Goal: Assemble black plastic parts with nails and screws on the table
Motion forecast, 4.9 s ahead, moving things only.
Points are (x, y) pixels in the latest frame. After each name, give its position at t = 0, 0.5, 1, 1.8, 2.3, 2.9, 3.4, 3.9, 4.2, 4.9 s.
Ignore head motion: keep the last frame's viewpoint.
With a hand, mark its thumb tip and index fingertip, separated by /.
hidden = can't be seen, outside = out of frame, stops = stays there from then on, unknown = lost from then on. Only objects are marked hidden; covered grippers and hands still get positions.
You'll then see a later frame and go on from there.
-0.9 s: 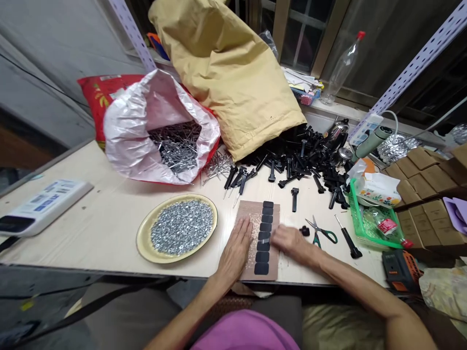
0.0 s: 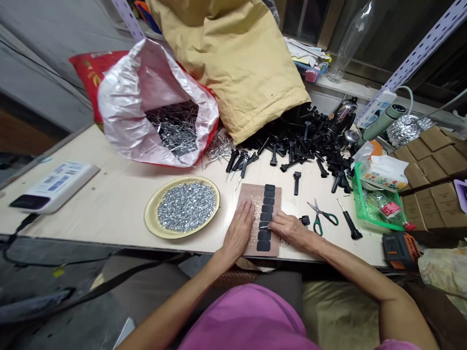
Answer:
black plastic part with nail: (244, 166) (244, 166) (244, 166) (245, 176) (233, 201) (232, 200) (234, 201) (236, 202) (237, 202) (240, 202)
left hand: (247, 220)/(255, 203) (246, 220)/(256, 203) (248, 221)/(256, 203) (199, 199)/(205, 204) (192, 195)/(197, 199) (186, 197)/(192, 199) (192, 196)/(197, 198) (192, 195)/(198, 197) (197, 195)/(203, 196) (200, 195)/(206, 196)

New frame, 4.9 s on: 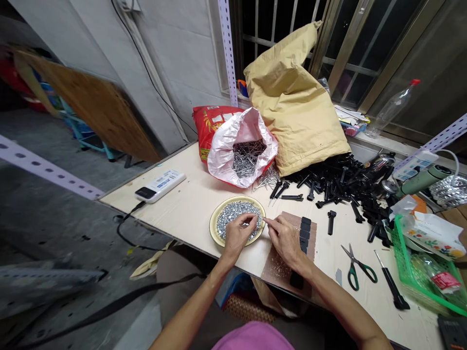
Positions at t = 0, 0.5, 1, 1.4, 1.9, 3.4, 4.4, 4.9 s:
black plastic part with nail: (282, 231) (284, 232) (285, 234) (287, 232) (291, 231) (290, 235) (331, 238) (327, 241)
left hand: (257, 218)/(259, 219) (259, 218)/(260, 220) (265, 219)/(261, 221) (266, 218)/(261, 220) (265, 216)/(261, 220) (272, 219)/(270, 222) (289, 252)/(290, 240) (285, 258)/(290, 243)
right hand: (270, 227)/(260, 219) (271, 228)/(262, 220) (271, 228)/(266, 227) (272, 225)/(269, 225) (274, 222)/(272, 225) (274, 227)/(270, 227) (315, 229)/(309, 228) (311, 244)/(306, 245)

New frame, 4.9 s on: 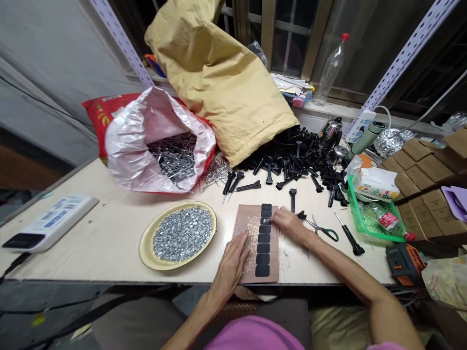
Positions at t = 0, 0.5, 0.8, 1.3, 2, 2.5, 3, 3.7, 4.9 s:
black plastic part with nail: (287, 219) (287, 224) (287, 227) (285, 251) hidden hidden hidden hidden hidden
black plastic part with nail: (249, 187) (249, 187) (249, 187) (249, 187) (249, 187) (250, 183) (257, 180) (229, 215) (228, 206)
left hand: (246, 250)/(250, 233) (242, 250)/(249, 232) (241, 250)/(250, 232) (240, 251)/(250, 233) (239, 252)/(251, 233) (231, 248)/(240, 232) (192, 221)/(201, 223) (187, 216)/(194, 220) (170, 215)/(176, 217)

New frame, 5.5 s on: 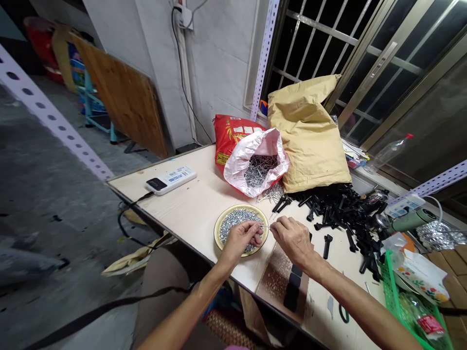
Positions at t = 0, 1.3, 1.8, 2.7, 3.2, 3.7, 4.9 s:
black plastic part with nail: (291, 232) (290, 239) (289, 241) (327, 263) (315, 293) hidden outside
left hand: (263, 223)/(262, 226) (269, 229)/(266, 234) (269, 229)/(267, 234) (287, 268)/(289, 254) (279, 275)/(286, 255) (276, 274)/(287, 256) (268, 275)/(285, 257)
right hand: (272, 225)/(274, 230) (268, 232)/(270, 234) (269, 234)/(269, 232) (313, 254)/(307, 254) (302, 279)/(295, 281) unknown

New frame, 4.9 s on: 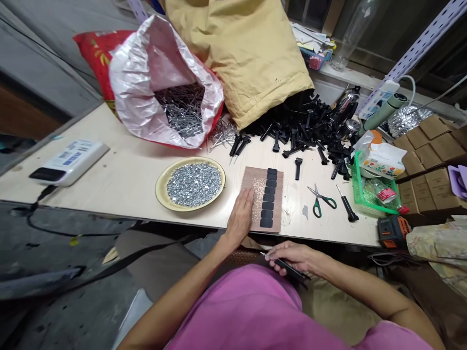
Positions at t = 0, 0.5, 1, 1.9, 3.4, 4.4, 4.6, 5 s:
black plastic part with nail: (235, 146) (235, 146) (235, 141) (239, 162) (244, 178) (244, 184) stops
left hand: (243, 208)/(254, 189) (245, 209)/(255, 189) (242, 204)/(253, 187) (199, 179)/(207, 184) (211, 181)/(213, 181) (206, 172)/(210, 177) (207, 173)/(209, 178) (209, 177)/(209, 182)
right hand: (266, 255)/(268, 257) (259, 251)/(254, 264) (240, 150)/(239, 154) (223, 157)/(215, 158) (228, 176)/(215, 174) (228, 183)/(213, 177) (227, 184)/(214, 180) (223, 184)/(217, 182)

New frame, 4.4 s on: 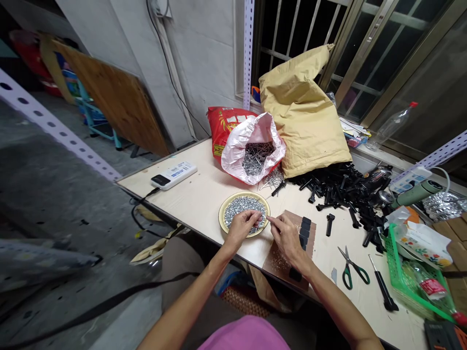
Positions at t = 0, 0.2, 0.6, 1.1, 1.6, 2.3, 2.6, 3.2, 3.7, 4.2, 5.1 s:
black plastic part with nail: (285, 230) (285, 231) (288, 233) (293, 233) (291, 233) (288, 234) (291, 234) (323, 239) (324, 265) (326, 250) outside
left hand: (265, 213)/(262, 217) (265, 215)/(261, 218) (266, 218)/(261, 221) (268, 219)/(264, 222) (269, 219)/(267, 223) (270, 218)/(266, 222) (270, 218)/(267, 222) (282, 231)/(282, 223) (285, 248)/(288, 232) (283, 249)/(288, 234) (279, 249)/(288, 234)
right hand: (272, 225)/(262, 217) (272, 226)/(263, 219) (270, 226)/(265, 222) (272, 225)/(269, 225) (273, 225)/(270, 227) (271, 225)/(270, 225) (272, 225)/(271, 226) (307, 230)/(304, 232) (308, 254)/(303, 262) (304, 255)/(298, 265) (285, 314)/(288, 322)

